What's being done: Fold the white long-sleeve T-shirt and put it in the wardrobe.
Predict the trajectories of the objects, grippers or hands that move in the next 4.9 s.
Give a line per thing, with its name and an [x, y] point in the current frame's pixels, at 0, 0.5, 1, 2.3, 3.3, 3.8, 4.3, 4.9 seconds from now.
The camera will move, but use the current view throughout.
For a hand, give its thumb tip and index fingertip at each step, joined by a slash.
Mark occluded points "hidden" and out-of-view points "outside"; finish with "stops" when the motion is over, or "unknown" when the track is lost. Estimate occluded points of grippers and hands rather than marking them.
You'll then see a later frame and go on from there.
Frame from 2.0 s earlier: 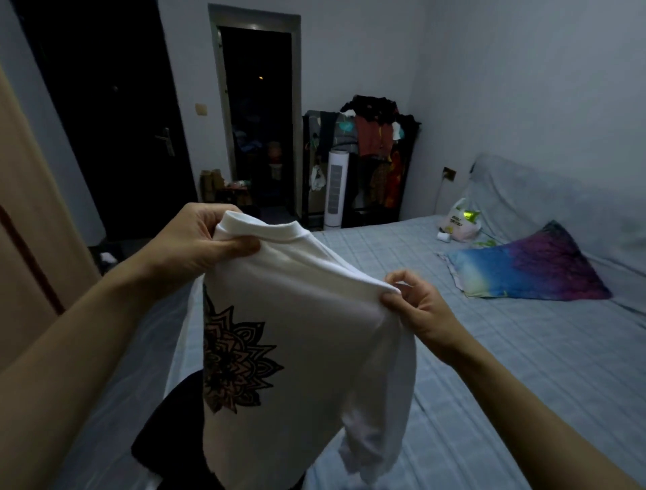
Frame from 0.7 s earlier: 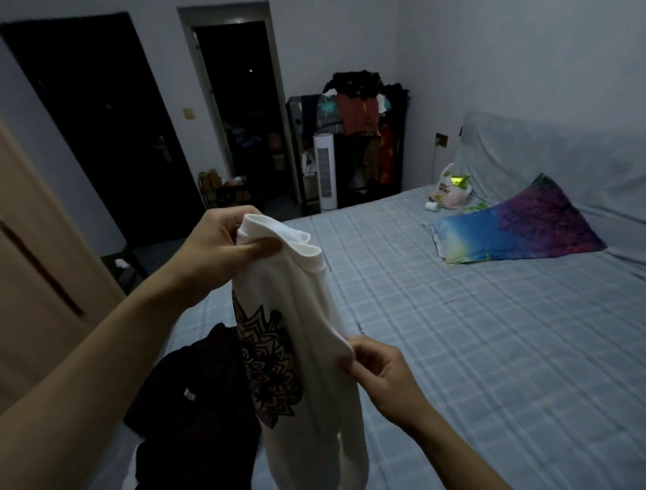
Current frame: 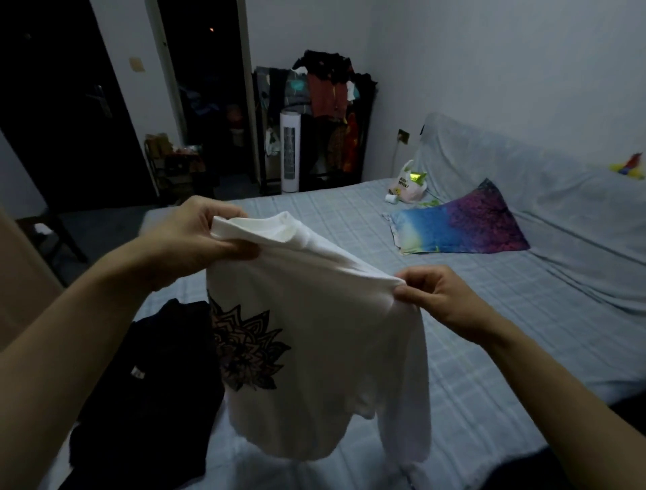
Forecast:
white long-sleeve T-shirt with mandala print: [315, 338] [331, 329] [326, 302] [321, 385] [324, 398] [324, 398] [324, 398] [315, 386]
left hand: [269, 251]/[260, 242] [341, 238]/[329, 232] [299, 204]/[294, 202] [316, 451]/[320, 448] [291, 332]/[283, 326] [291, 321]/[283, 310] [308, 311]/[301, 305] [352, 303]/[349, 305]
right hand: [394, 289]/[384, 289] [431, 259]/[422, 263] [374, 208]/[375, 214] [380, 422]/[378, 421] [304, 335]/[306, 321] [299, 322]/[304, 306] [357, 301]/[360, 295] [359, 292]/[361, 295]

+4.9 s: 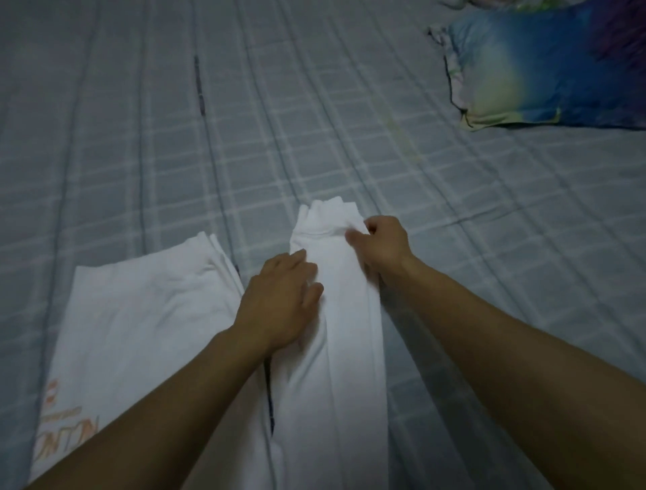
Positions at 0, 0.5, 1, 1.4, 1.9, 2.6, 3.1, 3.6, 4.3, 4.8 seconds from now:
white long-sleeve T-shirt with mandala print: [242, 414] [281, 442] [342, 434] [236, 442] [214, 427] [224, 471] [224, 471] outside outside [167, 359]
left hand: [320, 281]/[316, 273] [365, 306]/[370, 282] [457, 235]/[451, 219] [248, 143]/[315, 162] [110, 341]/[96, 332] [154, 475]/[161, 407] outside outside outside [8, 278]/[15, 273]
right hand: [348, 233]/[355, 241] [465, 258]/[463, 265] [456, 231]/[460, 227] [312, 183]/[283, 162] [120, 363]/[138, 312] outside/[176, 428] outside outside outside [189, 264]/[218, 230]

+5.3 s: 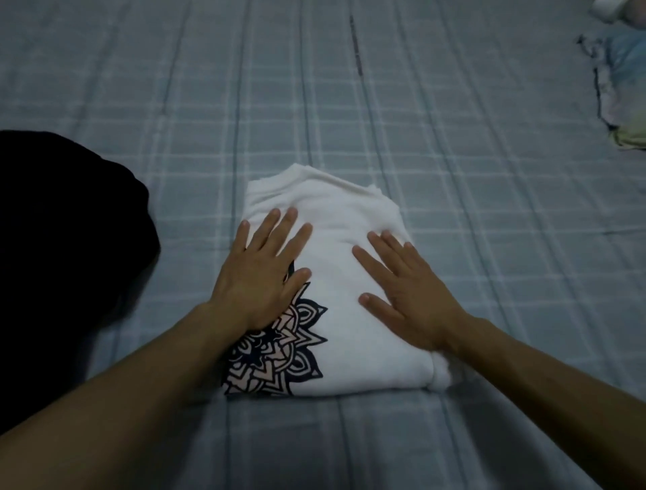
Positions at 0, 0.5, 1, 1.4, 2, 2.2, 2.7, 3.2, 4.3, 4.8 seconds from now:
white long-sleeve T-shirt with mandala print: [333, 288] [333, 284] [345, 354] outside [346, 408] [346, 408] [346, 408] [359, 395] hidden hidden
left hand: [306, 268]/[304, 225] [271, 381]/[296, 346] [265, 474]/[288, 462] outside [319, 408]/[310, 349] [319, 405]/[314, 339] outside/[317, 421] [275, 466]/[308, 416] unknown
right hand: [364, 295]/[360, 249] [419, 374]/[394, 317] [453, 468]/[429, 421] outside [369, 428]/[370, 349] [363, 409]/[367, 340] outside/[383, 398] [436, 448]/[408, 381] unknown

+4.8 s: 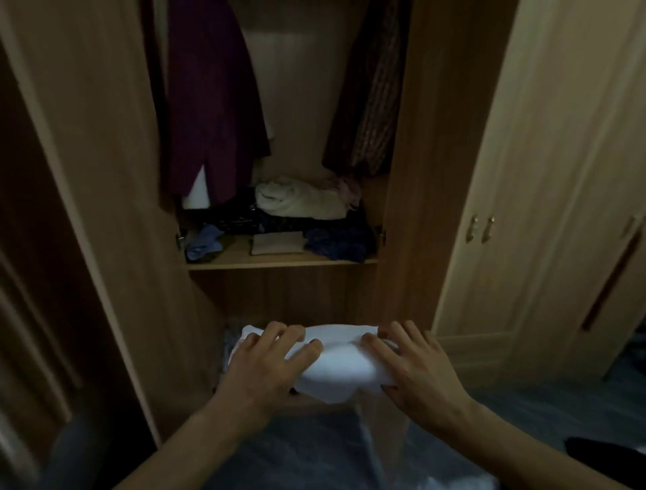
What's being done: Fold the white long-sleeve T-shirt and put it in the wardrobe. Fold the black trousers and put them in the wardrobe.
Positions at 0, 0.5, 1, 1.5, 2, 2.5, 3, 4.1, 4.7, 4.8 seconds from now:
white long-sleeve T-shirt with mandala print: [328, 359] [309, 270] [288, 242] [278, 229] [276, 224] [278, 237] [278, 237] [278, 237] hidden hidden
left hand: [312, 383]/[314, 344] [280, 281]/[298, 254] [263, 239]/[276, 229] [255, 228]/[267, 213] [264, 230]/[269, 223] [273, 227]/[272, 223] [274, 228]/[273, 225] [339, 261]/[352, 261] [479, 414]/[500, 409] [507, 447]/[522, 440]
right hand: [376, 400]/[363, 340] [339, 287]/[330, 254] [310, 250]/[303, 230] [297, 235]/[290, 216] [288, 236]/[285, 223] [280, 224]/[282, 221] [282, 226]/[285, 225] [347, 266]/[367, 264] [507, 443]/[549, 441] outside

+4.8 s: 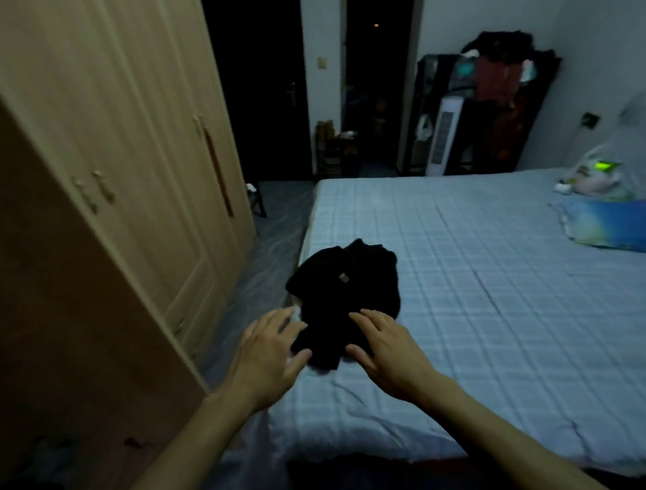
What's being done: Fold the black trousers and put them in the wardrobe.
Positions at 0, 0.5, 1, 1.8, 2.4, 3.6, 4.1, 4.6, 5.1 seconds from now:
black trousers with R label: [343, 296] [343, 296] [343, 296] [343, 296] [343, 296] [347, 243] [392, 223] [453, 264] [480, 268]
left hand: [310, 351]/[303, 331] [368, 300]/[364, 285] [355, 262]/[352, 252] [345, 254]/[343, 249] [332, 249]/[340, 236] [340, 179]/[343, 177] [369, 163]/[375, 157] [409, 216]/[420, 205] [407, 202]/[406, 193]
right hand: [347, 343]/[352, 313] [413, 305]/[417, 276] [395, 262]/[399, 243] [383, 246]/[382, 238] [355, 261]/[354, 249] [381, 224]/[383, 219] [458, 188]/[461, 185] [547, 239]/[542, 228] [599, 200]/[616, 191]

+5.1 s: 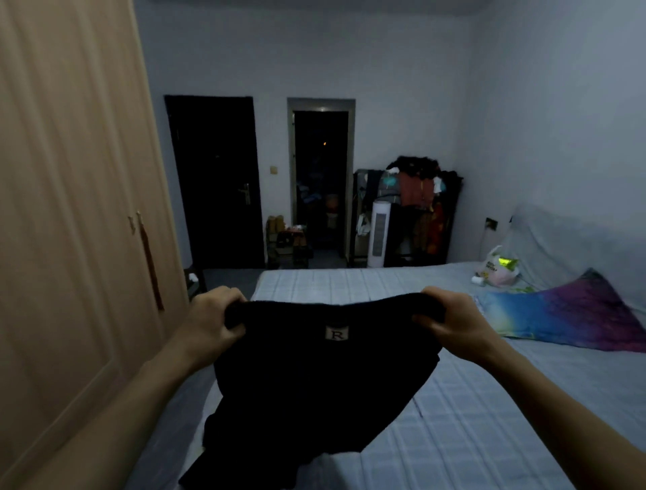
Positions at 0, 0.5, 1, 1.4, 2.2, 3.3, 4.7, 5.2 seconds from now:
black trousers with R label: [313, 389] [355, 341] [475, 331] [559, 252] [405, 280] [386, 307] [412, 270] [397, 249]
left hand: [247, 322]/[246, 313] [242, 176]/[238, 159] [369, 152]/[374, 135] [432, 79]/[433, 60] [357, 215]/[362, 208] [382, 258]/[377, 259] [403, 223]/[400, 210] [395, 192]/[394, 175]
right hand: [415, 318]/[419, 313] [507, 175]/[524, 165] [623, 150]/[637, 139] outside [453, 204]/[456, 204] [392, 256]/[393, 258] [433, 206]/[429, 199] [429, 205]/[424, 196]

